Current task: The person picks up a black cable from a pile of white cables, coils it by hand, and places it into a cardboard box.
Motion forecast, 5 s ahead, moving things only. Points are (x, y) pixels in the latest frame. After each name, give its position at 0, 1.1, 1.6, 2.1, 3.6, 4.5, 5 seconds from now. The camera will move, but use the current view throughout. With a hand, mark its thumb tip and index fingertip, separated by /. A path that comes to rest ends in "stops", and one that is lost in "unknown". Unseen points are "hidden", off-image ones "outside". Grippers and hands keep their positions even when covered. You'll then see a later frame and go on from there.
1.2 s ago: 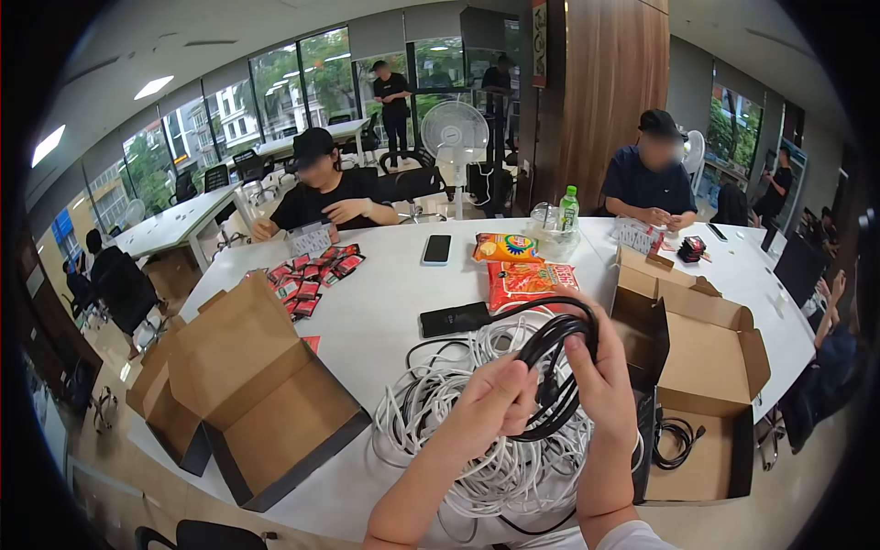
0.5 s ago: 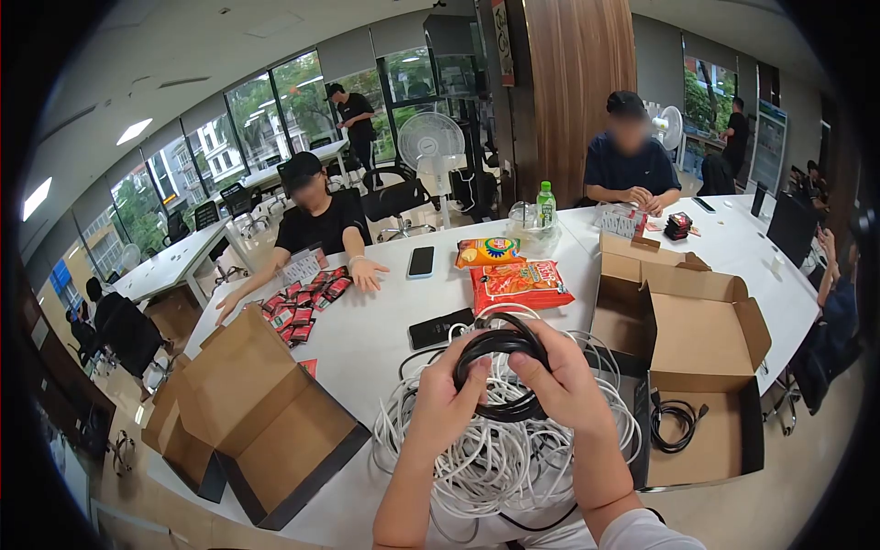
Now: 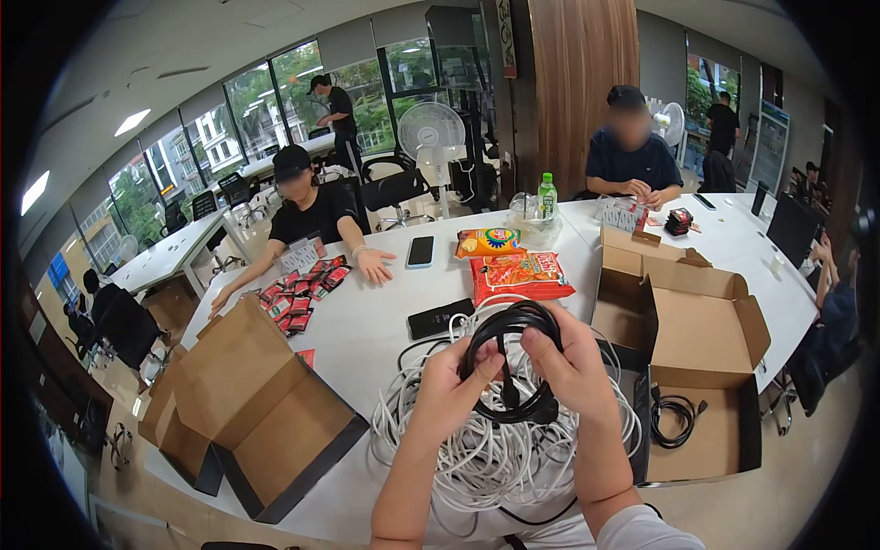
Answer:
coiled black power cable: (513, 362) (499, 350) (511, 360) (474, 346) (456, 343) (476, 344) (492, 345)
left hand: (500, 357)/(500, 344) (488, 340)/(470, 318) (486, 353)/(496, 357) (419, 319)/(443, 338) (421, 322)/(431, 338) (435, 329)/(457, 326) (466, 340)/(479, 333)
right hand: (526, 334)/(518, 318) (507, 331)/(517, 300) (514, 336)/(515, 305) (524, 343)/(506, 326) (507, 375)/(485, 313) (496, 358)/(509, 321) (521, 319)/(524, 295)

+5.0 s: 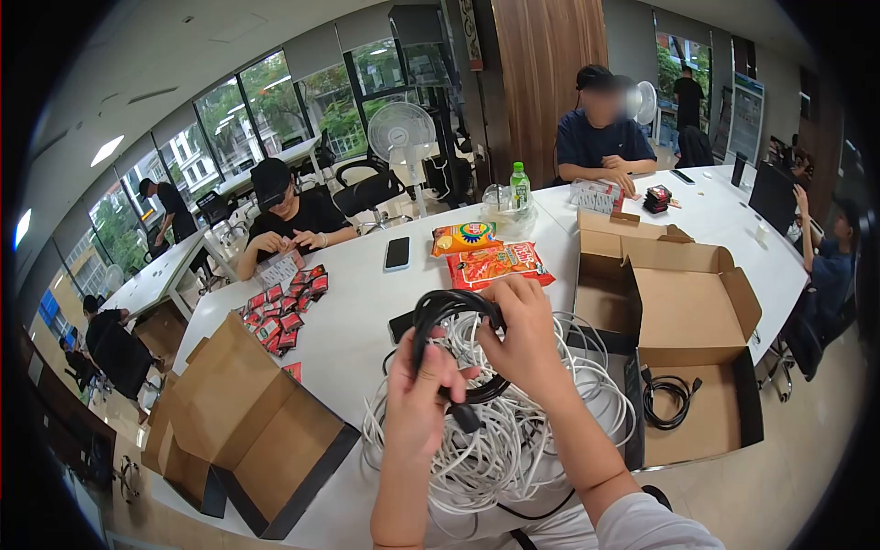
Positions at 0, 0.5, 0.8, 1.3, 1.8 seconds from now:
coiled black power cable: (462, 346) (440, 377) (419, 383) (466, 397) (480, 324)
left hand: (432, 344)/(446, 335) (372, 387)/(378, 346) (359, 410)/(349, 330) (358, 413)/(377, 341) (373, 366)/(353, 307)
right hand: (492, 316)/(491, 292) (462, 379)/(493, 377) (459, 370)/(477, 386) (535, 392)/(512, 412) (496, 369)/(492, 334)

